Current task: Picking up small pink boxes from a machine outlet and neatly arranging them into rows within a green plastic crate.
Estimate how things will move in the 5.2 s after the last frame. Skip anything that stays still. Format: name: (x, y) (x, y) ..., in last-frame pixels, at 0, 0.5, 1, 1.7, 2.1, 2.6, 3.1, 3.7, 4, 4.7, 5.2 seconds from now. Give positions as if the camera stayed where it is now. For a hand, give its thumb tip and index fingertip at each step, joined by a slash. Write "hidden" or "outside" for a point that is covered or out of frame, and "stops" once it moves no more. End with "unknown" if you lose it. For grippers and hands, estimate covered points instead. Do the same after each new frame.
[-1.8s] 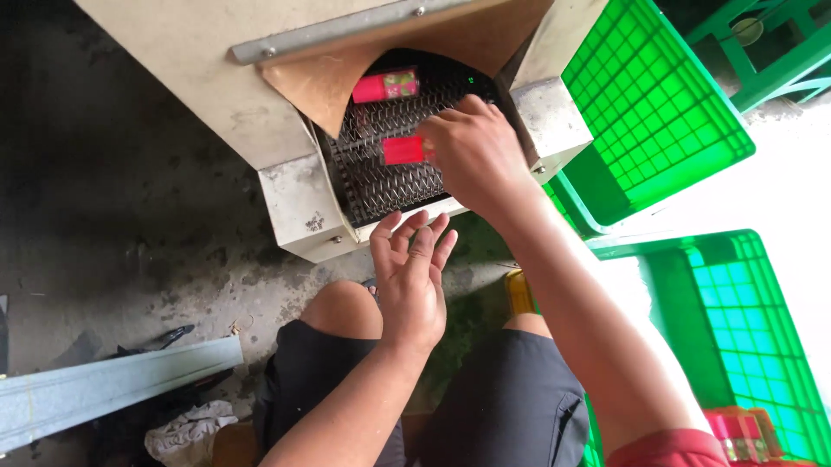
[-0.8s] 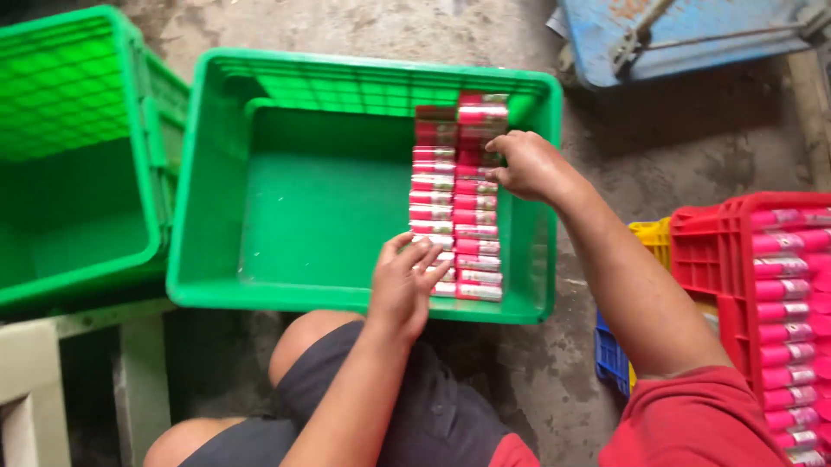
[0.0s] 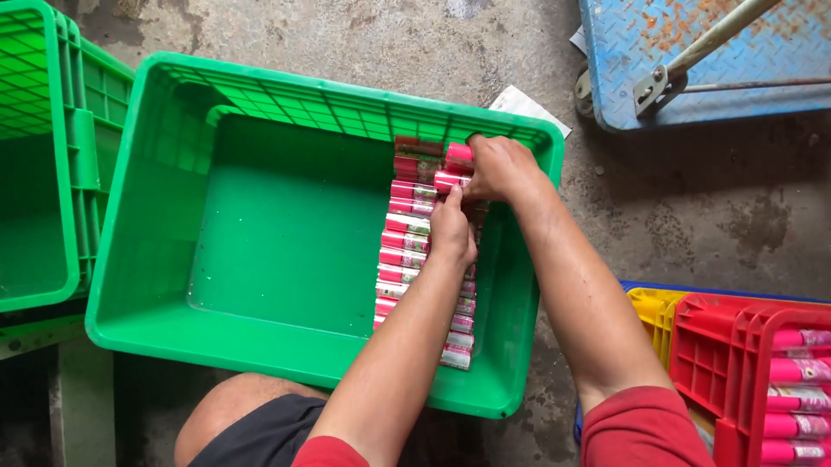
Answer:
bunch of pink packs: (457, 171) (451, 181) (450, 187) (312, 270) outside outside outside outside outside outside outside
left hand: (457, 181)/(457, 180) (456, 177)/(471, 184) (466, 178)/(467, 178) (300, 250)/(331, 222) outside outside outside outside outside outside outside
right hand: (462, 197)/(477, 158) (451, 209)/(453, 172) (440, 217)/(453, 182) (292, 320)/(307, 219) outside outside outside outside outside outside outside

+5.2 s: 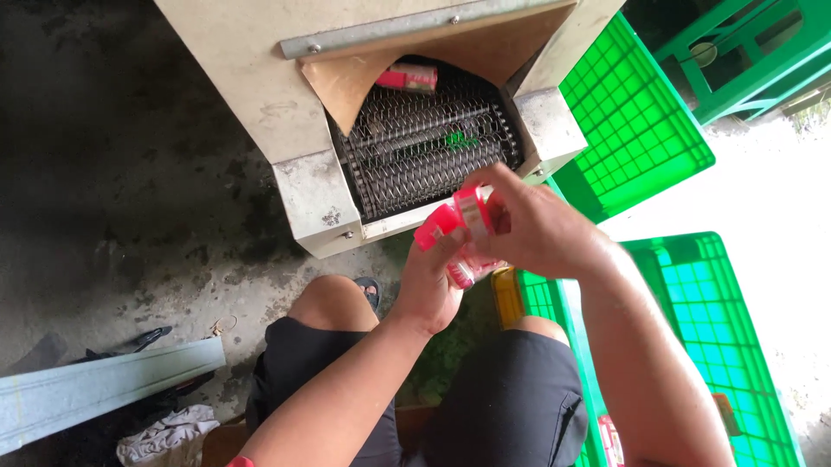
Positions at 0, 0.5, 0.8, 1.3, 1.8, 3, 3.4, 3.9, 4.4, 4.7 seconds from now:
bunch of pink packs: (454, 245) (455, 240) (444, 234) (431, 232) hidden hidden hidden hidden hidden hidden
small pink-capped pack: (475, 218) (433, 123) (409, 127) (414, 85) (414, 85) hidden hidden hidden hidden hidden
small pink-capped pack: hidden hidden hidden (447, 222) (441, 144) (416, 68) hidden hidden hidden hidden
small pink-capped pack: hidden hidden hidden (418, 235) (451, 231) (433, 144) (450, 125) hidden hidden hidden
left hand: (470, 220)/(473, 203) (461, 224)/(456, 213) (447, 214)/(437, 200) (446, 211)/(427, 201) (447, 217)/(445, 207) (443, 219)/(422, 200) (505, 252)/(503, 235) (670, 441)/(633, 399) outside/(587, 438) outside/(604, 445)
right hand: (468, 250)/(466, 187) (441, 148)/(429, 112) (441, 142)/(404, 114) (457, 260)/(452, 200) (465, 158)/(457, 139) (454, 150)/(444, 141) (531, 225)/(533, 221) (621, 453)/(646, 435) (608, 439)/(636, 424) (601, 437)/(644, 420)

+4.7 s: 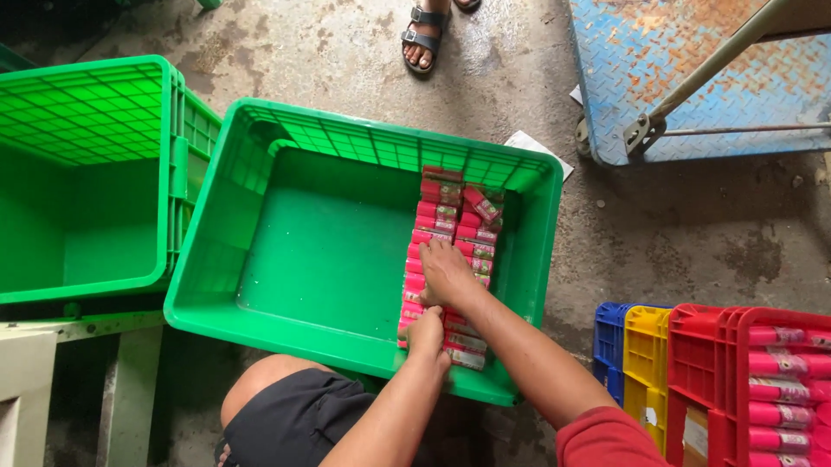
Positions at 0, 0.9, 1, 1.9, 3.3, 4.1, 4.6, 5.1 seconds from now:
bunch of pink packs: (419, 288) (418, 283) (419, 281) (214, 315) outside outside outside outside
left hand: (447, 298)/(414, 321) (428, 283)/(430, 279) (429, 279)/(431, 274) (191, 328)/(193, 279) outside outside outside outside
right hand: (423, 302)/(424, 252) (426, 300)/(427, 280) (427, 294)/(429, 271) (211, 370)/(205, 302) outside outside outside outside

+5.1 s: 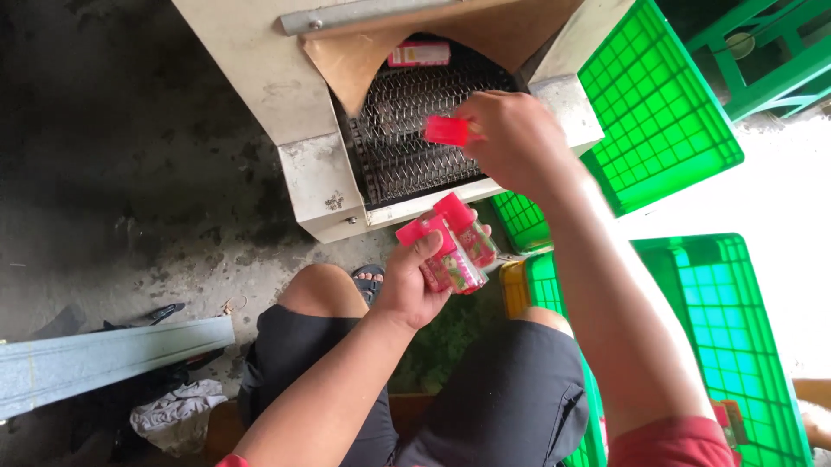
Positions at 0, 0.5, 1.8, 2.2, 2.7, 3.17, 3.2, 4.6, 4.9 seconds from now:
small pink-capped pack: (454, 131) (435, 101) hidden hidden hidden hidden hidden hidden hidden
small pink-capped pack: (466, 230) (468, 226) (428, 90) (428, 90) hidden hidden hidden hidden hidden
small pink-capped pack: hidden hidden hidden (465, 141) (425, 74) (425, 74) (425, 74) hidden hidden
small pink-capped pack: hidden hidden hidden (461, 241) (463, 240) (472, 157) (469, 147) (426, 54) hidden
small pink-capped pack: hidden hidden hidden (430, 247) (428, 247) (443, 238) (445, 238) (439, 133) (460, 116)
left hand: (440, 227)/(452, 206) (433, 235)/(449, 210) (440, 214)/(438, 204) (451, 224)/(434, 204) (456, 228)/(433, 209) (453, 218)/(432, 210) (453, 220)/(434, 213) (463, 221)/(442, 204) (506, 249)/(501, 230)
right hand: (471, 148)/(460, 120) (489, 185)/(458, 165) (444, 275)/(438, 187) (480, 162)/(480, 125) (478, 205)/(476, 181) (482, 175)/(482, 150) (485, 163)/(483, 138) (456, 136)/(446, 128) (561, 238)/(556, 238)

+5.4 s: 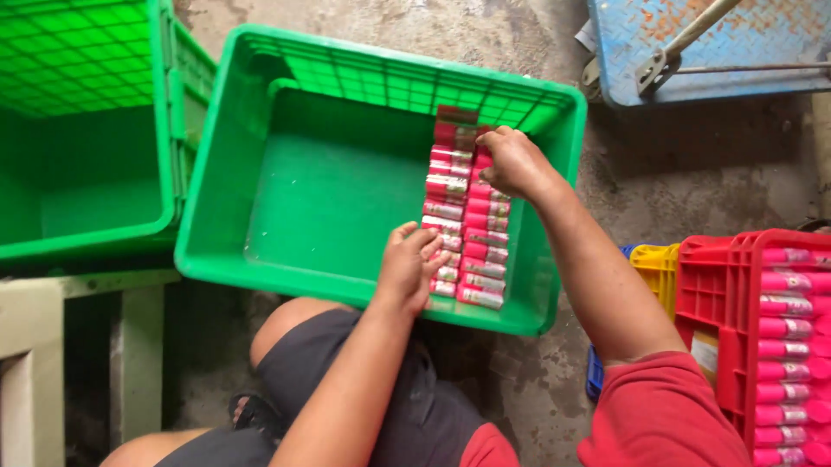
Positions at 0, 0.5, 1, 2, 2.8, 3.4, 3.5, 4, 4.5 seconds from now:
bunch of pink packs: (451, 169) (443, 161) (440, 167) (441, 161) (289, 211) (108, 428) (74, 460) outside outside
left hand: (436, 232)/(416, 222) (454, 181)/(450, 188) (443, 179)/(441, 177) (442, 167)/(442, 161) (255, 220)/(297, 179) (77, 450)/(102, 408) outside/(62, 443) outside outside
right hand: (483, 176)/(478, 144) (441, 172)/(451, 122) (445, 164)/(447, 141) (455, 171)/(447, 138) (271, 253)/(303, 163) (102, 446)/(63, 380) outside outside outside

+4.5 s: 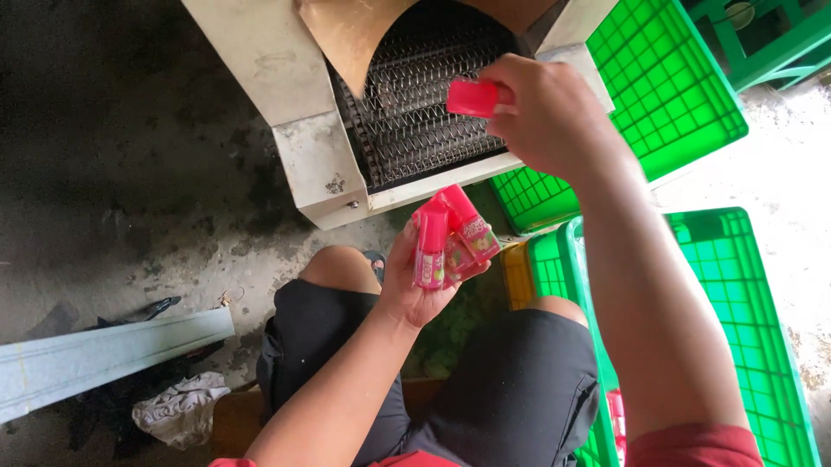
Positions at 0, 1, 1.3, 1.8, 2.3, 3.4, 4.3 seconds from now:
bunch of pink packs: (453, 239) (454, 245) (451, 240) (444, 236) (437, 237) (439, 237) (432, 235)
small pink-capped pack: (480, 100) (421, 30) (421, 30) hidden hidden hidden hidden
small pink-capped pack: (470, 223) (482, 190) (460, 104) (436, 77) (436, 77) hidden hidden
small pink-capped pack: hidden hidden hidden hidden (467, 209) (445, 60) hidden
small pink-capped pack: hidden hidden hidden hidden hidden (458, 215) (429, 95)
left hand: (412, 223)/(450, 207) (414, 219)/(453, 212) (413, 212)/(451, 205) (408, 207)/(443, 200) (434, 214)/(438, 200) (427, 211)/(443, 198) (420, 215)/(435, 206)
right hand: (498, 121)/(485, 83) (482, 217)/(461, 153) (464, 139)/(445, 77) (443, 161)/(475, 151) (463, 231)/(455, 165) (453, 239)/(441, 167) (453, 94)/(422, 76)

